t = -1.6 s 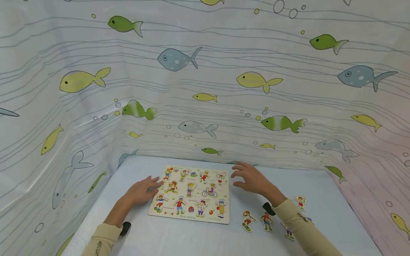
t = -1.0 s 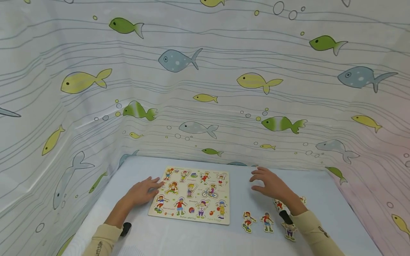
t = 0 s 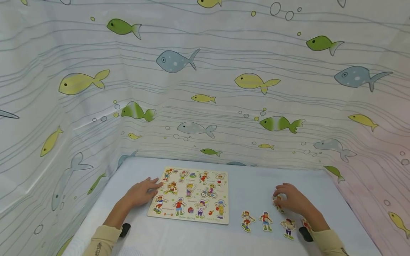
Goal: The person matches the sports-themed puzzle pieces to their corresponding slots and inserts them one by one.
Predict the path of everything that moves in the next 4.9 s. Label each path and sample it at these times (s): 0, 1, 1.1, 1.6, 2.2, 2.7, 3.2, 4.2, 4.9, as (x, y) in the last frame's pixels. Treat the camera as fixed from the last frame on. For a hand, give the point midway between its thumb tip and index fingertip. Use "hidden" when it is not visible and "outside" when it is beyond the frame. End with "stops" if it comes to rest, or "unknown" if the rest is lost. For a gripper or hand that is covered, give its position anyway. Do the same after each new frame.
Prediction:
red-shirted ball player puzzle piece: (278, 205) (278, 204) (278, 204) (272, 201) (264, 195) (253, 190) (242, 184) (217, 178) (205, 177)
right hand: (271, 203) (276, 205) (276, 205) (270, 200) (263, 195) (252, 189) (240, 183) (213, 175) (202, 175)

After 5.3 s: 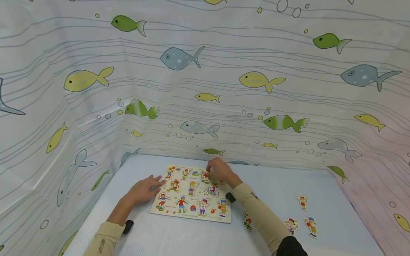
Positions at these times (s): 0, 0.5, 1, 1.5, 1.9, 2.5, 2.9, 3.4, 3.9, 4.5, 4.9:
right hand: (202, 175) (202, 175) (202, 176) (202, 175) (201, 174) (202, 175) (202, 176) (206, 175) (214, 173) (230, 177) (245, 180)

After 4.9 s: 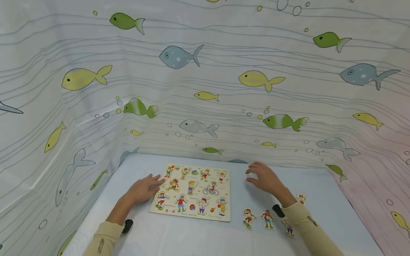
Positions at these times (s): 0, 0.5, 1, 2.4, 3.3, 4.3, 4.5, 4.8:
raised-arms child in red shorts puzzle piece: (302, 200) hidden hidden (301, 201) (301, 200) (283, 188) (278, 186) (272, 183)
right hand: (244, 179) (260, 183) (276, 189) (298, 202) (298, 203) (280, 190) (275, 187) (268, 184)

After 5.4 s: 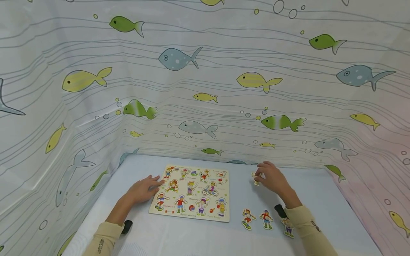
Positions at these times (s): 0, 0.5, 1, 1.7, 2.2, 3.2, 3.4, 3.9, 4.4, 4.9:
raised-arms child in red shorts puzzle piece: (257, 178) (244, 176) (233, 175) (223, 175) stops
right hand: (253, 180) (239, 178) (227, 176) (218, 177) (216, 179) (216, 178) (217, 178) (224, 181) (231, 190) (237, 203)

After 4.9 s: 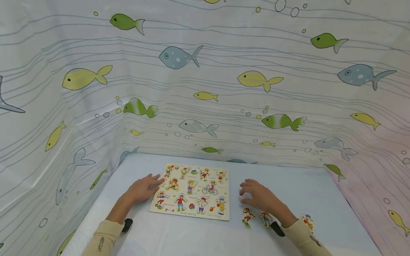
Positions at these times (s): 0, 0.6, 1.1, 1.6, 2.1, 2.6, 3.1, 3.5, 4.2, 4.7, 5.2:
skateboarder puzzle piece: (247, 218) (247, 218) (247, 218) (247, 218) (247, 217) (242, 212) (228, 208) (216, 206) (191, 202) (176, 202) (164, 202)
right hand: (237, 202) (242, 218) (246, 219) (245, 219) (245, 217) (240, 213) (225, 209) (212, 206) (187, 202) (171, 201) (159, 200)

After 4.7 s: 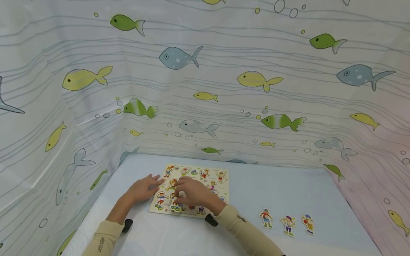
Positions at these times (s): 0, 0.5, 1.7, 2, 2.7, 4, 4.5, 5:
skateboarder puzzle piece: (176, 203) (164, 202) (161, 201) stops
right hand: (171, 201) (159, 200) (157, 199) (156, 200) (157, 199) (185, 197) (194, 200) (206, 203)

